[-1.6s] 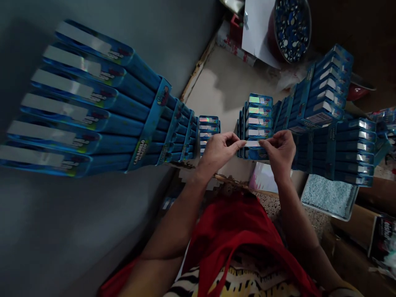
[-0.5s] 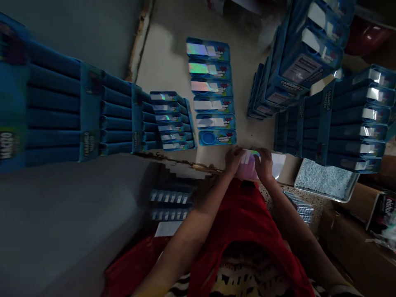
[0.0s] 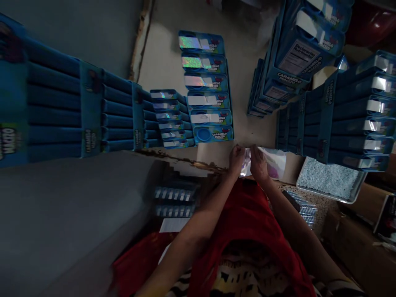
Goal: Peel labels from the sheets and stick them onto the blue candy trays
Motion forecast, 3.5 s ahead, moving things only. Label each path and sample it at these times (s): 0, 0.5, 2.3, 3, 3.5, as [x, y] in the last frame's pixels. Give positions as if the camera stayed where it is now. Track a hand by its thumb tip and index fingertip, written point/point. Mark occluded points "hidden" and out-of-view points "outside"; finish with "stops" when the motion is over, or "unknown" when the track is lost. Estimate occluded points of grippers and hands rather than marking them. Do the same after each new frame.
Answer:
blue candy tray: [206, 87] [206, 87] [206, 87] [157, 95] [160, 117]
label sheet: [264, 163] [262, 164] [255, 162] stops
holographic label strip: [205, 118] [205, 118] [205, 118] [153, 127] [159, 135]
holographic label strip: hidden [260, 172] [223, 132] [175, 142] [172, 144]
right hand: [254, 160]/[250, 148] [257, 170]/[256, 169] [230, 127]/[246, 123] [178, 114]/[193, 112] [160, 122]/[178, 127]

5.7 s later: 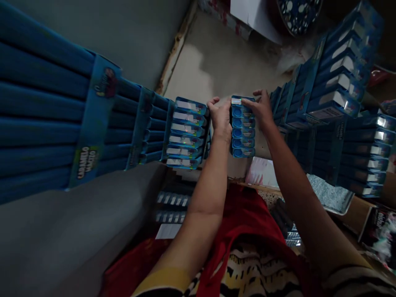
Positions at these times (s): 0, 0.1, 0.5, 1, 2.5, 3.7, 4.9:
holographic label strip: hidden hidden hidden hidden [248, 142] [243, 111] [239, 113]
left hand: [233, 94]/[225, 97] [233, 96]/[226, 98] [252, 174]/[256, 166] [261, 161]/[260, 162] [239, 141]/[237, 145] [230, 117]/[226, 119] [243, 172]/[241, 169]
right hand: [242, 97]/[251, 89] [245, 100]/[251, 92] [276, 169]/[273, 164] [266, 168]/[265, 159] [253, 144]/[259, 147] [248, 100]/[262, 104] [260, 167]/[265, 160]

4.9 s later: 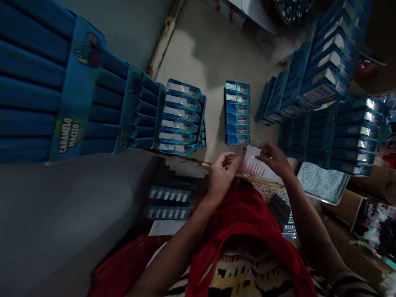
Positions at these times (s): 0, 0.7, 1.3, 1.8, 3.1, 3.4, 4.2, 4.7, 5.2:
label sheet: [261, 163] [259, 166] [255, 168] [252, 170] [256, 162] stops
holographic label strip: hidden hidden hidden hidden hidden [274, 173] [235, 111] [234, 109] [236, 108]
left hand: [238, 159]/[236, 157] [248, 155]/[246, 155] [250, 159]/[252, 157] [249, 157]/[248, 160] [260, 153]/[261, 150] [261, 154]/[263, 162] [225, 108]/[224, 112] [225, 104]/[224, 109] [227, 109]/[221, 111]
right hand: [255, 154]/[260, 148] [252, 150]/[255, 146] [262, 157]/[259, 155] [255, 167]/[252, 156] [266, 175]/[271, 171] [277, 175]/[278, 173] [242, 108]/[244, 115] [241, 106]/[243, 112] [243, 99]/[254, 103]

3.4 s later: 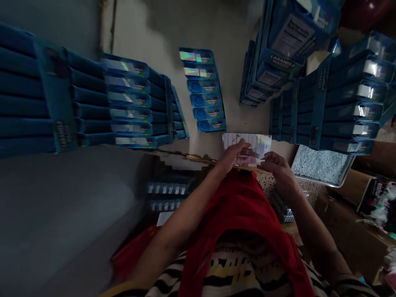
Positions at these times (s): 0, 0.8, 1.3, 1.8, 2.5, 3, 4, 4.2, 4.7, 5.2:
holographic label strip: [260, 160] [201, 88] [202, 86] [201, 84] [198, 84] stops
holographic label strip: hidden hidden [210, 103] [208, 96] [185, 101] [191, 97] [200, 99] stops
left hand: [244, 139]/[251, 148] [184, 83]/[185, 90] [187, 80]/[188, 86] [196, 87]/[189, 91] [179, 99]/[179, 108] [186, 94]/[184, 101] unknown
right hand: [260, 162]/[264, 159] [207, 82]/[214, 92] [209, 81]/[214, 89] [205, 68]/[223, 75] [203, 97]/[221, 84] [213, 96]/[218, 84] [215, 95]/[227, 93] [210, 94]/[224, 91] [255, 157]/[257, 151] [255, 146]/[255, 135]

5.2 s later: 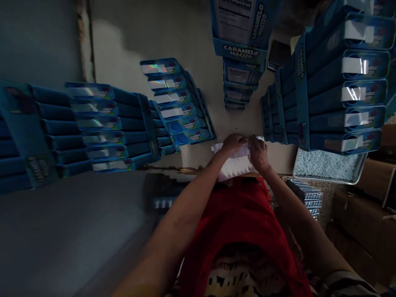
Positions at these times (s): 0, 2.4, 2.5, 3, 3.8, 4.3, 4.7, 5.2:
blue candy tray: [175, 103] [175, 103] [175, 103] [175, 103] [175, 103] [183, 101] [133, 109] [50, 121]
label sheet: [239, 159] [190, 166] [190, 166] [190, 166] [190, 166] [190, 166] [190, 166] [229, 156]
holographic label strip: [153, 68] [153, 68] [153, 68] [153, 68] [153, 68] [149, 60] [85, 55] outside
holographic label strip: [161, 83] [161, 83] [161, 83] [161, 83] [161, 83] [159, 78] [98, 78] outside
holographic label strip: [167, 98] [167, 98] [167, 98] [167, 98] [167, 98] [165, 94] [106, 97] outside
holographic label strip: [173, 112] [173, 112] [173, 112] [173, 112] [173, 112] [172, 108] [114, 115] outside
holographic label strip: hidden [178, 125] [172, 125] [172, 125] [172, 125] [181, 122] [123, 133] outside
holographic label strip: hidden [195, 140] [193, 142] [179, 152] [189, 137] [192, 134] [137, 148] [2, 183]
left hand: [245, 142]/[245, 144] [177, 125]/[174, 124] [170, 131]/[168, 133] [168, 154]/[174, 161] [178, 136]/[177, 143] [170, 109]/[182, 107] unknown
right hand: [251, 149]/[249, 138] [186, 116]/[204, 116] [184, 115]/[204, 117] [169, 136]/[195, 129] [191, 131]/[207, 122] [182, 92]/[188, 97] unknown

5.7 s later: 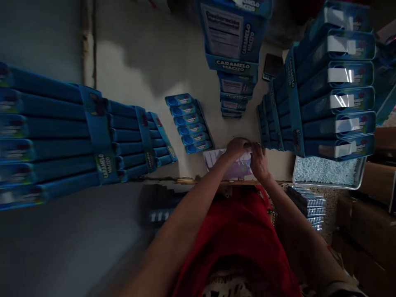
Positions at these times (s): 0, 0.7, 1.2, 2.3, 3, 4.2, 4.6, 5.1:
label sheet: [230, 163] [231, 160] [228, 164] [217, 162] stops
small bunch of label strips: hidden [253, 165] [252, 151] [241, 178] [225, 171] [226, 180] [225, 177] [208, 151]
left hand: [250, 145]/[251, 146] [245, 143]/[247, 145] [245, 148]/[247, 150] [216, 166]/[228, 165] [219, 174]/[221, 171] [198, 165]/[223, 159] [213, 181]/[217, 177] [199, 160]/[201, 159]
right hand: [254, 155]/[251, 142] [253, 165]/[251, 160] [252, 162]/[250, 159] [244, 177]/[239, 173] [230, 169]/[232, 175] [221, 179]/[225, 179] [221, 176]/[226, 175] [214, 153]/[223, 152]

